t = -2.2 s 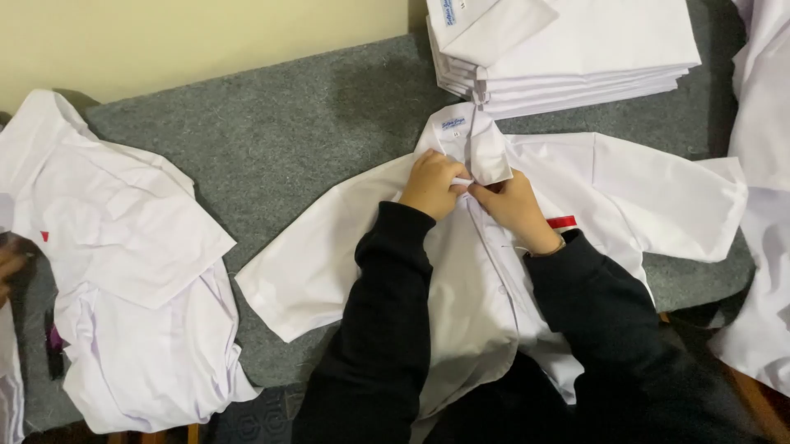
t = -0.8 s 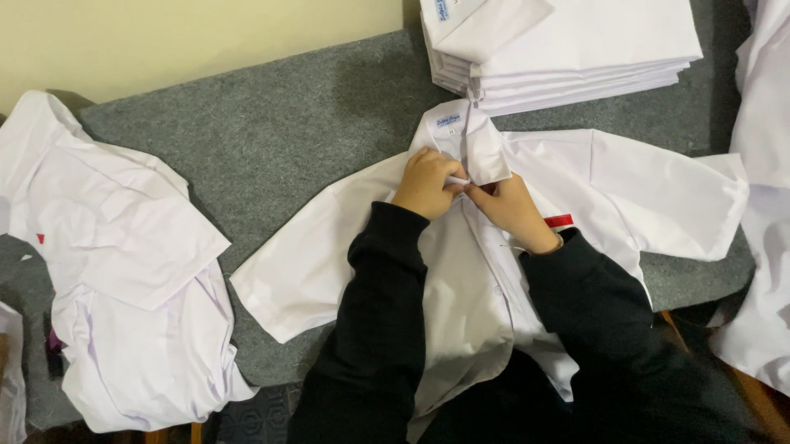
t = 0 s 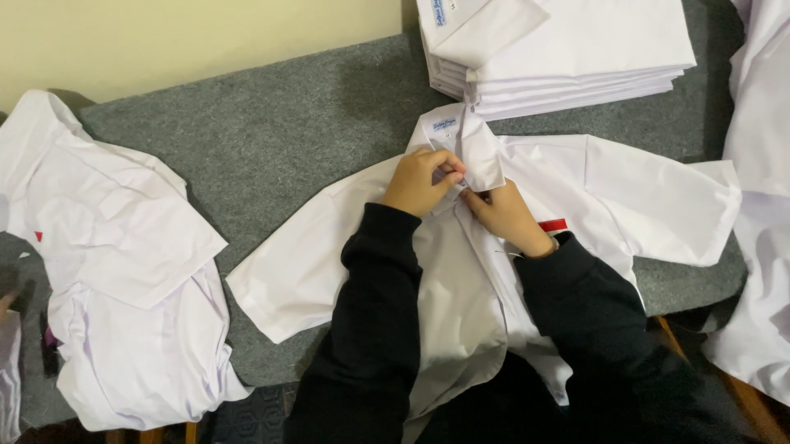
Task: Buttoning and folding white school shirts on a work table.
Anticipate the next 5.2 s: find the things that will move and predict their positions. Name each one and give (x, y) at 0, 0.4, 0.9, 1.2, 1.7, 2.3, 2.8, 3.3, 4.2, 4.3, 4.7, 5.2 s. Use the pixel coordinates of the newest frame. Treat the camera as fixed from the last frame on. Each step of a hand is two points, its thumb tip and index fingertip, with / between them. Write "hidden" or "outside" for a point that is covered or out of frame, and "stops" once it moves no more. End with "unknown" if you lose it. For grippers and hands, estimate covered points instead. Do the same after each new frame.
left hand: (462, 178)/(460, 172) (462, 179)/(460, 172) (468, 183)/(464, 173) (470, 182)/(466, 173) (467, 202)/(461, 178) (473, 193)/(458, 180) (469, 181)/(461, 176) (467, 181)/(462, 176) (468, 179)/(462, 172) (468, 178)/(460, 173) (462, 181)/(459, 174) (479, 186)/(476, 182)
right hand: (461, 191)/(465, 181) (462, 190)/(466, 206) (463, 192)/(463, 189) (464, 190)/(464, 187) (476, 187)/(476, 193) (471, 188)/(475, 188) (482, 183)/(479, 175) (473, 187)/(476, 176) (473, 184)/(477, 174) (475, 180)/(479, 174) (474, 181)/(478, 176) (482, 171)/(483, 173)

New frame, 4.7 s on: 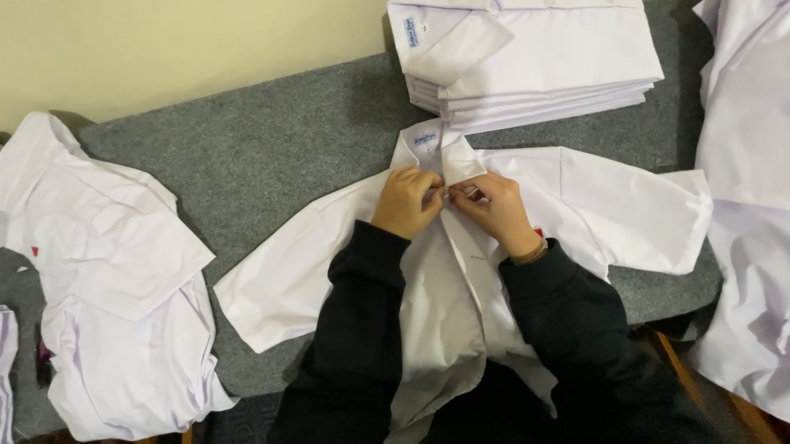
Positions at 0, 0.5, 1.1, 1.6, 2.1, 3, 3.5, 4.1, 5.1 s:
left hand: (442, 192)/(439, 186) (457, 197)/(455, 193) (446, 191)/(439, 189) (444, 193)/(439, 189) (444, 194)/(443, 190) (438, 210)/(437, 199) (437, 205)/(433, 199) (434, 206)/(429, 200) (426, 191)/(431, 197)
right hand: (452, 192)/(456, 187) (462, 182)/(464, 184) (445, 202)/(453, 198) (447, 205)/(454, 202) (448, 206)/(451, 203) (452, 199)/(454, 194) (445, 204)/(451, 197) (443, 206)/(454, 197) (433, 206)/(446, 205)

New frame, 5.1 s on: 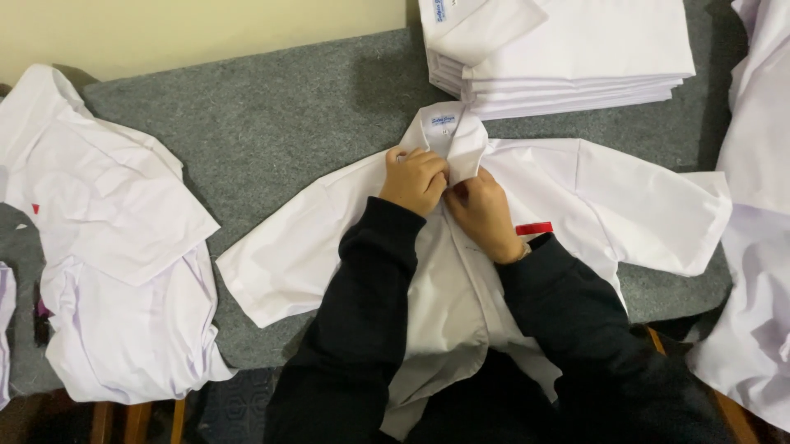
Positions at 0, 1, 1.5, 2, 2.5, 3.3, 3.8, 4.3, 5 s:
left hand: (438, 174)/(442, 181) (457, 186)/(448, 180) (471, 180)/(455, 184) (471, 183)/(457, 184) (399, 131)/(400, 129) (396, 151)/(386, 152) (393, 152)/(387, 154) (399, 157)/(394, 149) (400, 153)/(399, 144)
right hand: (443, 190)/(457, 189) (490, 162)/(488, 175) (484, 147)/(476, 132) (481, 122)/(494, 118) (484, 118)/(493, 105) (439, 161)/(444, 164) (440, 172)/(444, 171) (443, 171)/(443, 162) (432, 170)/(440, 163)

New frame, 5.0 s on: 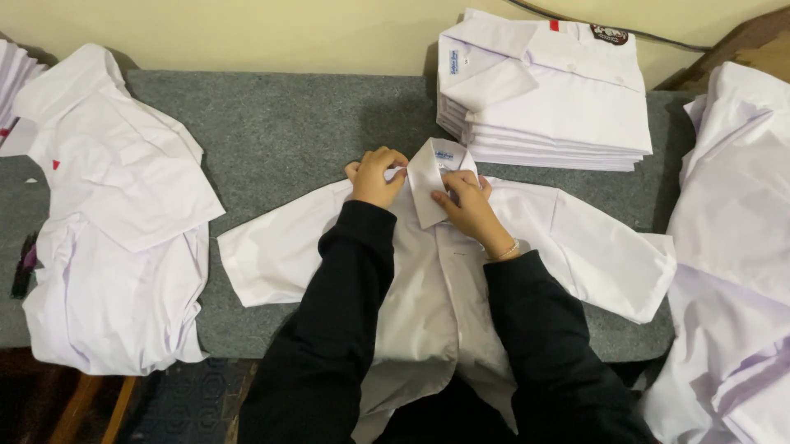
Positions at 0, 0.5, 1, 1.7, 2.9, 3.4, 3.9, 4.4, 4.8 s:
white short-sleeved school shirt with badge: (443, 263) (444, 263) (442, 265) (442, 272) (443, 271) (445, 272) (457, 270) (465, 274) (463, 276)
left hand: (405, 175)/(405, 167) (411, 172)/(407, 169) (408, 178)/(408, 171) (409, 179)/(403, 174) (410, 175)/(402, 172) (404, 174)/(400, 170) (465, 179)/(449, 175) (467, 195)/(460, 198) (482, 174)/(467, 173)
right hand: (432, 193)/(438, 189) (435, 187)/(443, 190) (435, 184)/(434, 180) (424, 157)/(426, 158) (432, 157)/(437, 152) (430, 164)/(441, 154) (584, 212)/(606, 200) (630, 214)/(638, 220) (520, 194)/(527, 179)

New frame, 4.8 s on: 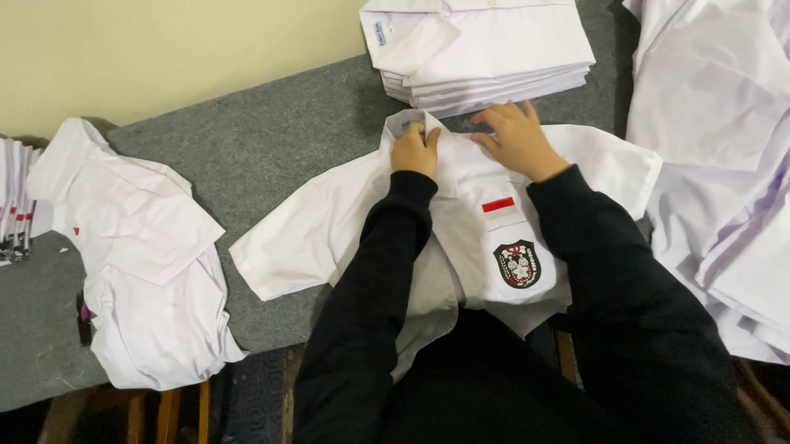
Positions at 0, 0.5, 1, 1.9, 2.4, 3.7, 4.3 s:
white short-sleeved school shirt with badge: (444, 227) (442, 225) (442, 228) (433, 227) (432, 227) (422, 187) (426, 207)
left hand: (438, 128)/(425, 131) (430, 129)/(423, 130) (437, 132)/(428, 134) (396, 120)/(389, 123) (394, 118)/(391, 119) (257, 106)/(254, 113) (407, 194)/(405, 191)
right hand: (471, 136)/(475, 121) (456, 129)/(459, 128) (448, 131)/(453, 133) (420, 120)/(430, 115) (425, 119)/(432, 116) (513, 45)/(523, 49) (402, 196)/(420, 183)

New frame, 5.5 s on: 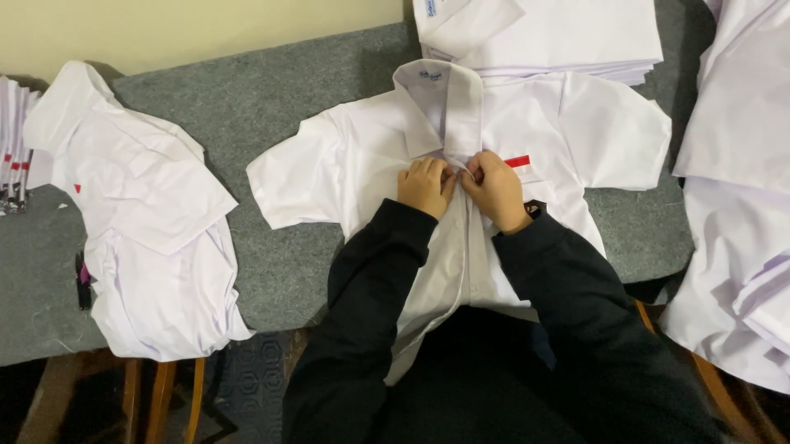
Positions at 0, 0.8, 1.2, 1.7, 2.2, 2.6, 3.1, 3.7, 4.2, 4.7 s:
right hand: (463, 175)/(475, 175) (460, 177)/(465, 173) (462, 177)/(461, 174) stops

